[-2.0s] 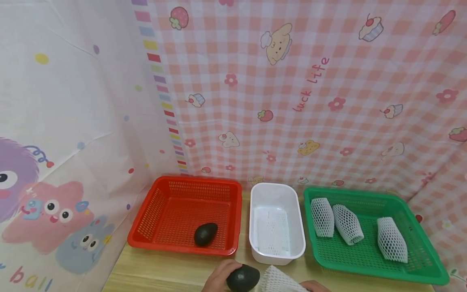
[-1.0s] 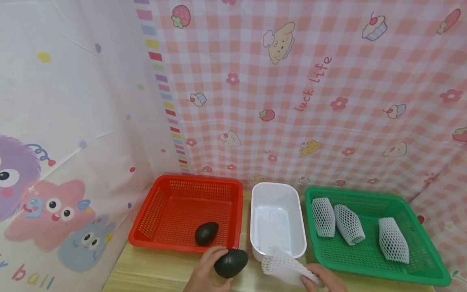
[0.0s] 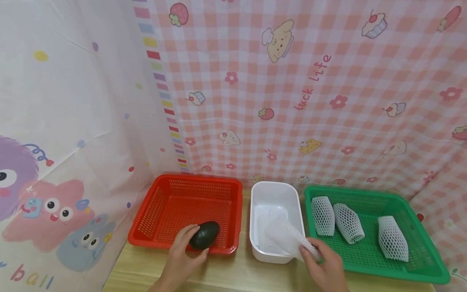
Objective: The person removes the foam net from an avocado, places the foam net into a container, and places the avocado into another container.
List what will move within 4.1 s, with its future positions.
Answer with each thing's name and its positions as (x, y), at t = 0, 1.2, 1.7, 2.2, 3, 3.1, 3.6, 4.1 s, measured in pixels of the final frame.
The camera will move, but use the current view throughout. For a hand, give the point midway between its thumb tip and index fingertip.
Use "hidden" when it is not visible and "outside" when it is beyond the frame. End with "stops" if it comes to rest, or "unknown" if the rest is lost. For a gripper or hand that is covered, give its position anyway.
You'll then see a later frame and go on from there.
dark green avocado: (204, 235) (189, 219) (188, 217) (187, 217) (188, 220) (189, 222) stops
white foam net: (287, 235) (290, 215) (292, 209) (285, 220) stops
left hand: (204, 235) (192, 217) (190, 215) (189, 215) (190, 217) (190, 218) (190, 222) (189, 222)
right hand: (299, 241) (297, 221) (297, 213) (297, 213) (321, 207) (324, 207) (335, 205) (342, 204)

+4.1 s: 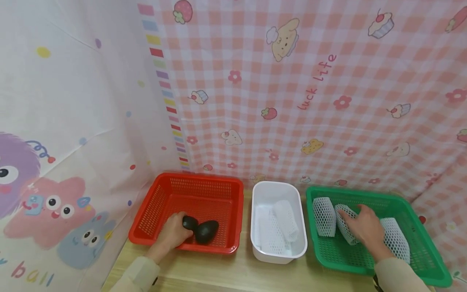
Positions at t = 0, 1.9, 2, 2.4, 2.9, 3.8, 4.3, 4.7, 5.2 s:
dark green avocado: (347, 222) (344, 221) (345, 220) (351, 218) (355, 213) (356, 215) (351, 225) (341, 233) (327, 244)
white foam net: (346, 224) (343, 223) (344, 222) (349, 220) (353, 216) (354, 216) (350, 226) (343, 234) (331, 246)
left hand: (190, 221) (187, 221) (186, 221) (186, 221) (183, 215) (196, 212) (205, 215) (211, 219) (224, 227)
right hand: (343, 205) (341, 215) (341, 215) (347, 212) (352, 206) (350, 208) (343, 217) (333, 225) (317, 235)

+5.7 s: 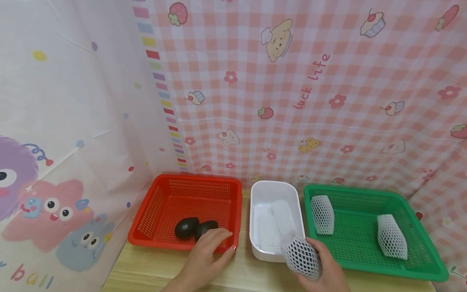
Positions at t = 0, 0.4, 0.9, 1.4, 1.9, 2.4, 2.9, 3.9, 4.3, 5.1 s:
dark green avocado: (302, 258) (288, 269) (275, 280) (269, 284) (264, 285) (266, 284) (266, 284) (260, 285) (258, 285) (252, 283)
white foam net: (301, 256) (285, 267) (273, 278) (268, 282) (264, 284) (266, 284) (267, 284) (266, 282) (267, 281) (270, 284)
left hand: (232, 238) (237, 244) (249, 258) (253, 275) (252, 276) (255, 277) (257, 280) (262, 280) (262, 281) (257, 281)
right hand: (295, 250) (282, 263) (270, 275) (265, 277) (261, 281) (264, 280) (266, 282) (269, 282) (269, 284) outside

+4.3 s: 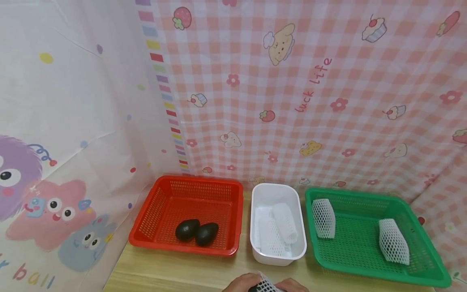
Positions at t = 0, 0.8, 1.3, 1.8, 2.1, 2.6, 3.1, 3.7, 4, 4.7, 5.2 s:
dark green avocado: (258, 288) (253, 287) (250, 285) (245, 281) (243, 280) (239, 274) (230, 261) (215, 245) (202, 234) (183, 222) (173, 219)
white foam net: (268, 285) (270, 287) (274, 286) (278, 284) (281, 283) (287, 273) (287, 257) (288, 238) (287, 229) (282, 218) (278, 217)
left hand: (262, 284) (257, 284) (253, 280) (247, 276) (245, 274) (240, 270) (230, 259) (215, 243) (203, 232) (186, 220) (177, 216)

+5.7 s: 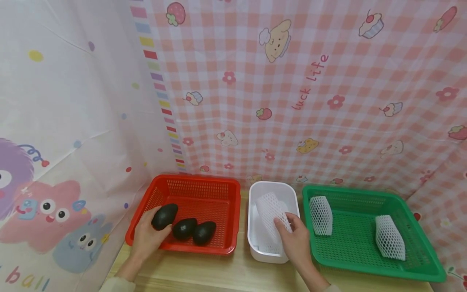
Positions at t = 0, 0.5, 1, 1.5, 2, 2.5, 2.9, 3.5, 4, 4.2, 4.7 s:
dark green avocado: (165, 217) (163, 216) (165, 216) (164, 217) (164, 217) (164, 219) (165, 220) (166, 224) stops
white foam net: (273, 214) (270, 214) (271, 212) (270, 211) (270, 211) (268, 212) (261, 227) stops
left hand: (168, 213) (167, 213) (168, 213) (167, 213) (166, 214) (166, 217) (167, 218) (167, 222) stops
right hand: (277, 213) (275, 212) (276, 211) (275, 210) (274, 210) (274, 211) (270, 212) (283, 206) (301, 200) (309, 194) (316, 190)

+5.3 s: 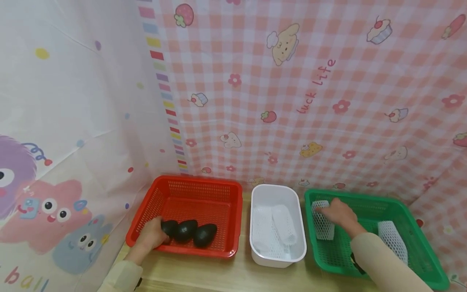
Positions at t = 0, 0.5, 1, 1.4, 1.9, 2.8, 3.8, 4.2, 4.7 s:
avocado in white foam net: (322, 221) (321, 219) (321, 220) (323, 219) (330, 214) (340, 211) (322, 246) (302, 266) (285, 283)
left hand: (167, 226) (167, 227) (168, 226) (167, 224) (166, 216) (171, 208) (209, 221) (224, 237) (241, 258)
right hand: (317, 209) (315, 213) (315, 215) (317, 213) (328, 204) (336, 200) (313, 236) (295, 259) (275, 276)

